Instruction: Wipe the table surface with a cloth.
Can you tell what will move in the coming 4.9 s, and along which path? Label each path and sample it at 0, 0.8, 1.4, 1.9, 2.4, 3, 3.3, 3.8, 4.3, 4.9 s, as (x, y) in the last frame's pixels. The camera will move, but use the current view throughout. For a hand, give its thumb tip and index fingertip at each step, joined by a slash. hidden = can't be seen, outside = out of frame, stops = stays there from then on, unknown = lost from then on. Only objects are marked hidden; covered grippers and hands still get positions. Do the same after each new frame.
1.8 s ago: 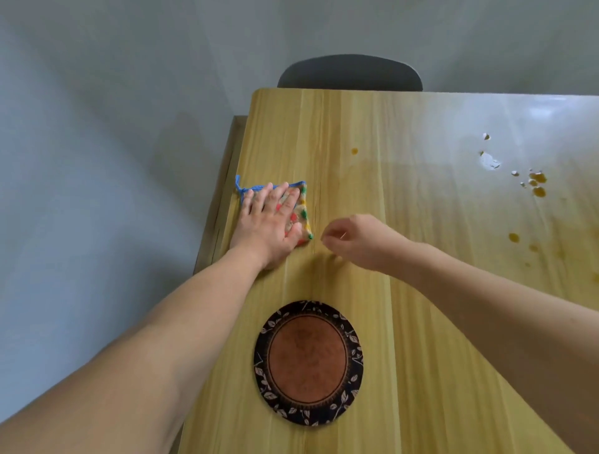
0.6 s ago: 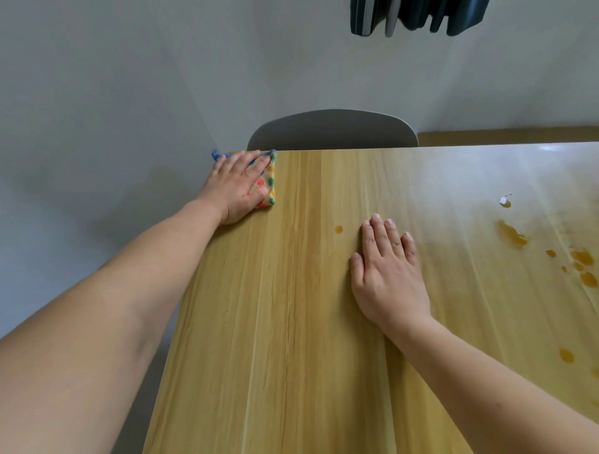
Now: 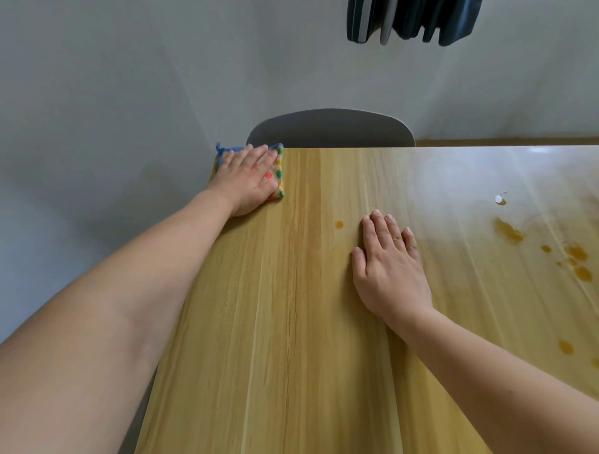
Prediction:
colorful dotted cloth with blue trim: (251, 174) (287, 251) (293, 177) (314, 204) (338, 194) (354, 198) (374, 228) (377, 172) (419, 215) (424, 181)
left hand: (273, 178)/(273, 149) (315, 256)/(309, 213) (316, 178)/(312, 150) (341, 205)/(333, 172) (365, 196)/(356, 164) (384, 198)/(372, 168) (410, 230)/(387, 194) (405, 174)/(396, 145) (451, 220)/(435, 183) (457, 183)/(441, 151)
right hand: (359, 245)/(370, 211) (369, 233)/(366, 222) (400, 194)/(395, 171) (400, 194)/(395, 173) (404, 192)/(396, 171) (407, 191)/(397, 172) (434, 172)/(425, 148) (464, 172)/(475, 143) (462, 174)/(471, 146) (528, 145)/(511, 141)

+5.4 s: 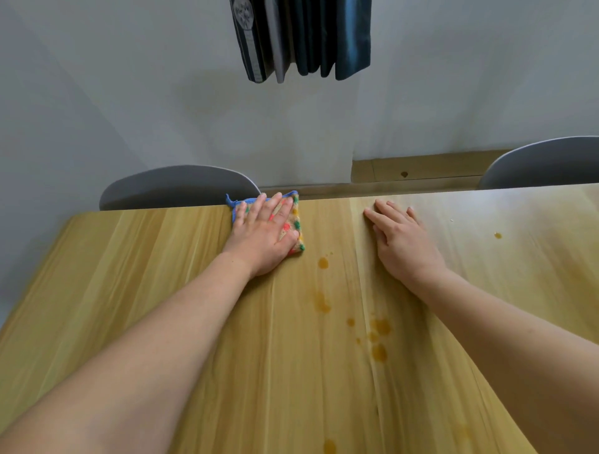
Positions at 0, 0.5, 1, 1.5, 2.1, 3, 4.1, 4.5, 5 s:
colorful dotted cloth with blue trim: (267, 226) (312, 253) (323, 229) (316, 253) (341, 358) (290, 296) outside outside outside
left hand: (295, 227)/(287, 195) (340, 257)/(336, 218) (353, 232)/(349, 199) (347, 254)/(342, 218) (377, 367)/(368, 319) (324, 293)/(313, 252) outside/(353, 394) outside outside
right hand: (378, 222)/(366, 205) (379, 225)/(372, 200) (380, 224)/(373, 199) (380, 224)/(373, 200) (381, 225)/(374, 200) (379, 223)/(371, 201) (403, 350)/(406, 287) outside/(467, 423) outside

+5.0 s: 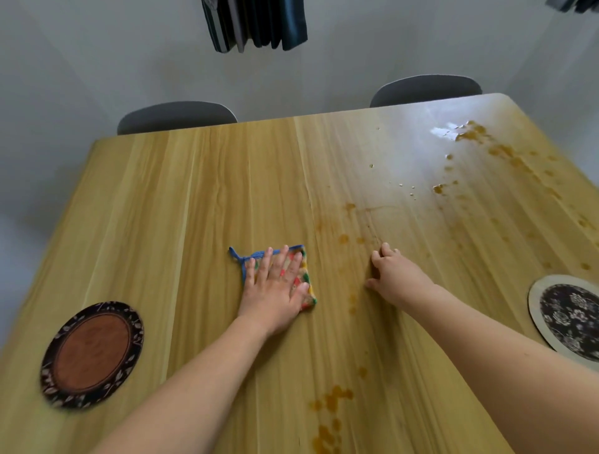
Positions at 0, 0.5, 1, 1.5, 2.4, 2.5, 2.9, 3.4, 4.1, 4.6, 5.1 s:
colorful dotted cloth with blue trim: (277, 282) (269, 233) (302, 287) (276, 248) (287, 357) (298, 418) (286, 353) (343, 445) (374, 434) (383, 400) (349, 306)
left hand: (303, 280)/(295, 248) (297, 229)/(285, 204) (330, 292)/(327, 256) (302, 248)/(295, 221) (319, 358)/(306, 317) (331, 426)/(320, 374) (319, 351)/(302, 309) outside/(362, 404) (410, 447)/(389, 393) (421, 405)/(397, 358) (380, 307)/(362, 270)
right hand: (365, 280)/(372, 248) (365, 280)/(373, 246) (365, 280)/(372, 247) (364, 281)/(372, 248) (394, 373)/(382, 309) (394, 374)/(381, 309) (396, 376)/(382, 311) (394, 377)/(382, 312) (416, 375)/(400, 303) (426, 377)/(399, 304) (426, 374)/(399, 303)

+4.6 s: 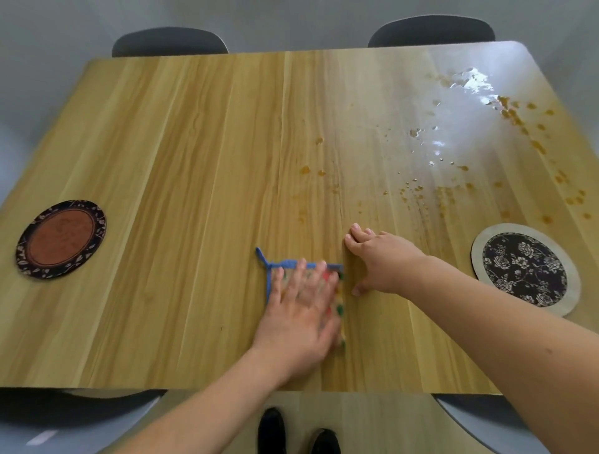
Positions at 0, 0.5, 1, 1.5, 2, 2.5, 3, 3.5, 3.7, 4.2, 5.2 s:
colorful dotted cloth with blue trim: (305, 305) (295, 226) (295, 214) (320, 192) (285, 161) (279, 135) (304, 123) (326, 106) (292, 94) (313, 82) (359, 68)
left hand: (336, 312)/(328, 274) (323, 230)/(314, 196) (322, 216)/(318, 183) (345, 192)/(341, 165) (312, 155)/(298, 133) (301, 129)/(286, 108) (326, 122)/(321, 101) (349, 102)/(343, 81) (313, 93)/(303, 75) (333, 82)/(330, 62) (377, 64)/(380, 50)
right hand: (349, 292)/(341, 229) (350, 290)/(341, 227) (348, 271)/(338, 243) (353, 134)/(350, 130) (351, 138)/(353, 133) (367, 73)/(366, 72) (363, 78)/(366, 72) (365, 77)/(368, 69) (365, 77)/(368, 69) (365, 75)/(369, 68) (384, 80)/(392, 69)

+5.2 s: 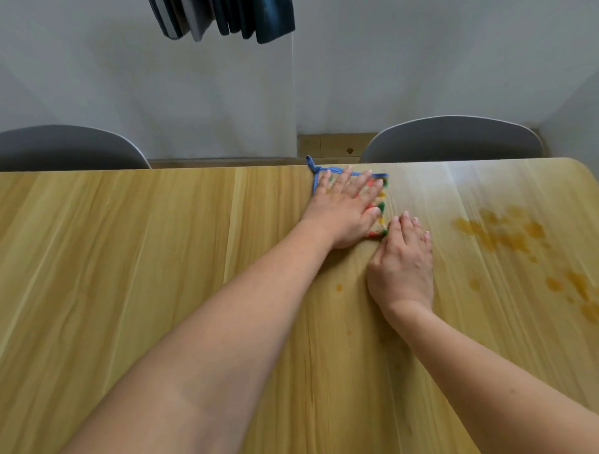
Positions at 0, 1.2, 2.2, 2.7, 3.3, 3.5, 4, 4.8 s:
colorful dotted cloth with blue trim: (349, 203) (339, 200) (348, 346) (359, 358) outside outside outside outside
left hand: (377, 207)/(379, 178) (367, 201)/(369, 172) (387, 354)/(378, 296) (399, 357)/(392, 306) outside/(439, 391) outside/(371, 414) outside/(354, 421) outside
right hand: (389, 240)/(400, 214) (390, 238)/(393, 213) (411, 318)/(402, 276) (416, 337)/(397, 269) (418, 340)/(401, 270) (418, 340)/(401, 270) (442, 423)/(428, 348) outside

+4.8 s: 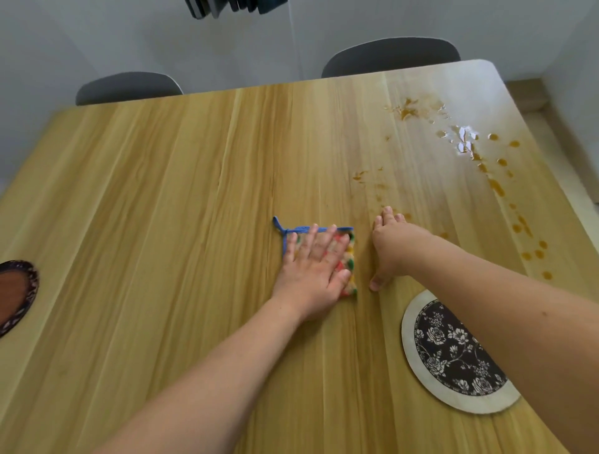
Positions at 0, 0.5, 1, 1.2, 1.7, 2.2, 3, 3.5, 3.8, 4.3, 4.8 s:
colorful dotted cloth with blue trim: (319, 263) (299, 291) (277, 336) (275, 340) (295, 407) (323, 449) (293, 371) (299, 317) (361, 309) (355, 262) (355, 224)
left hand: (348, 267)/(345, 231) (327, 287)/(319, 250) (304, 346)/(301, 302) (304, 349)/(300, 302) (318, 427)/(326, 373) outside/(351, 405) (326, 364)/(304, 320) (332, 310)/(306, 273) (392, 315)/(384, 269) (386, 273)/(379, 236) (385, 233)/(380, 199)
right hand: (369, 289)/(378, 210) (370, 291)/(372, 226) (367, 286)/(380, 222) (365, 334)/(374, 263) (375, 366)/(377, 280) (373, 369)/(382, 289) (433, 373)/(428, 287) (425, 334)/(435, 312) (422, 231)/(434, 219) (408, 214)/(410, 160) (409, 209)/(412, 179)

